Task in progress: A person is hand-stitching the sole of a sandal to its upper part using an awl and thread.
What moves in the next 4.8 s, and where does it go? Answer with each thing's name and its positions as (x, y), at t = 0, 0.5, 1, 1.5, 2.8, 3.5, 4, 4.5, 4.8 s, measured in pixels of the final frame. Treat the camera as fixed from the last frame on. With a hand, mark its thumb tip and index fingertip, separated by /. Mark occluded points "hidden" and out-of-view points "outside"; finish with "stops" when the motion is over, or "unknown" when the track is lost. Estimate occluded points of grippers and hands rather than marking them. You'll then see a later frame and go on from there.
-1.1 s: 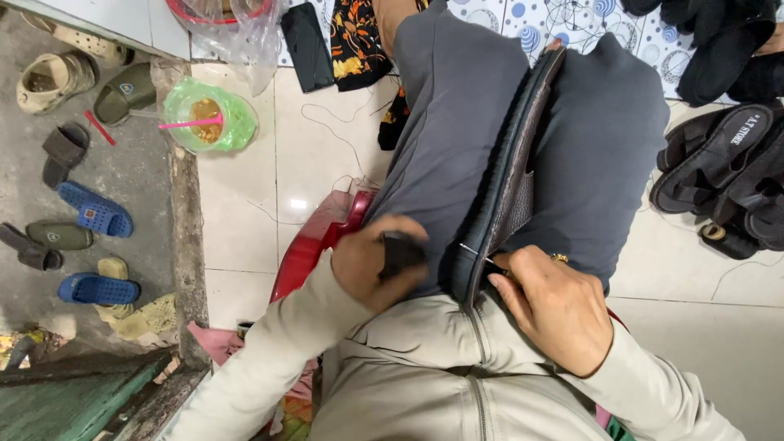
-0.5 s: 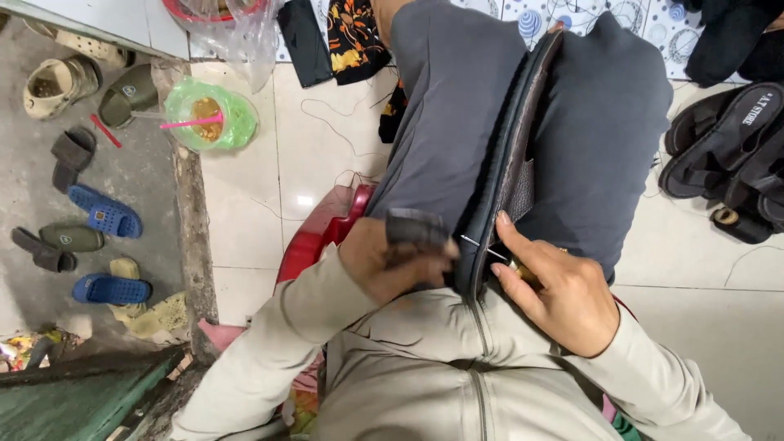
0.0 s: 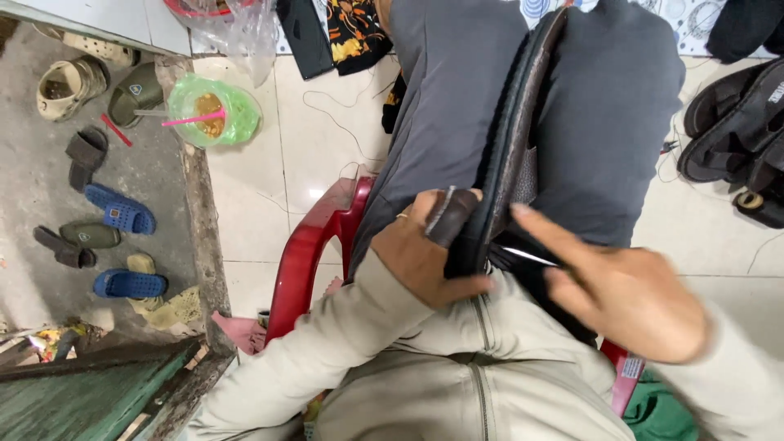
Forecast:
dark brown leather sandal: (514, 145) (508, 154) (507, 166) (501, 166) (499, 161) (503, 162) (503, 159) (508, 150) (503, 162)
stitching awl with brass collar: (561, 267) (595, 251) (596, 278) (623, 301) (516, 264) (507, 270) (505, 258) (526, 264) (572, 310)
thin black thread: hidden (515, 247) (512, 243) (520, 276) hidden hidden (443, 236) (456, 243) (464, 247)
left hand: (493, 285)/(473, 197) (448, 294)/(432, 246) (467, 302)/(424, 284) (413, 77)/(446, 83) (469, 295)/(463, 234) (410, 266)/(407, 237) (443, 266)/(435, 264) (491, 287)/(470, 201) (455, 253)/(455, 218)
right hand: (564, 279)/(531, 210) (582, 268)/(571, 276) (551, 300)/(556, 304) (584, 310)/(589, 325) (531, 285)/(492, 253) (500, 283)/(500, 259) (488, 264)/(486, 217) (532, 276)/(499, 222) (585, 323)/(586, 317)

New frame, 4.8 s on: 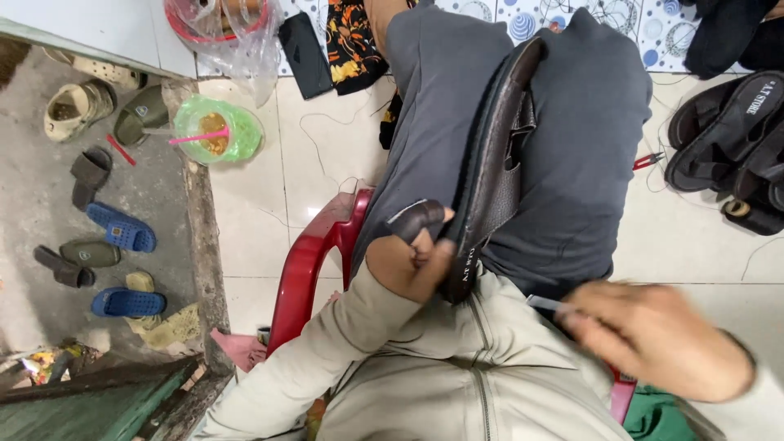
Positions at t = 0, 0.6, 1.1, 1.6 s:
stitching awl with brass collar: (564, 309) (508, 276) (563, 262) (586, 276)
thin black thread: (459, 249) (474, 256) (498, 258) (505, 266)
left hand: (450, 254)/(450, 222) (456, 303)/(417, 254) (422, 195)/(440, 243) (380, 127)/(406, 119)
right hand: (577, 320)/(578, 315) (488, 279)/(487, 269) (511, 273)/(514, 270) (563, 290)/(566, 297)

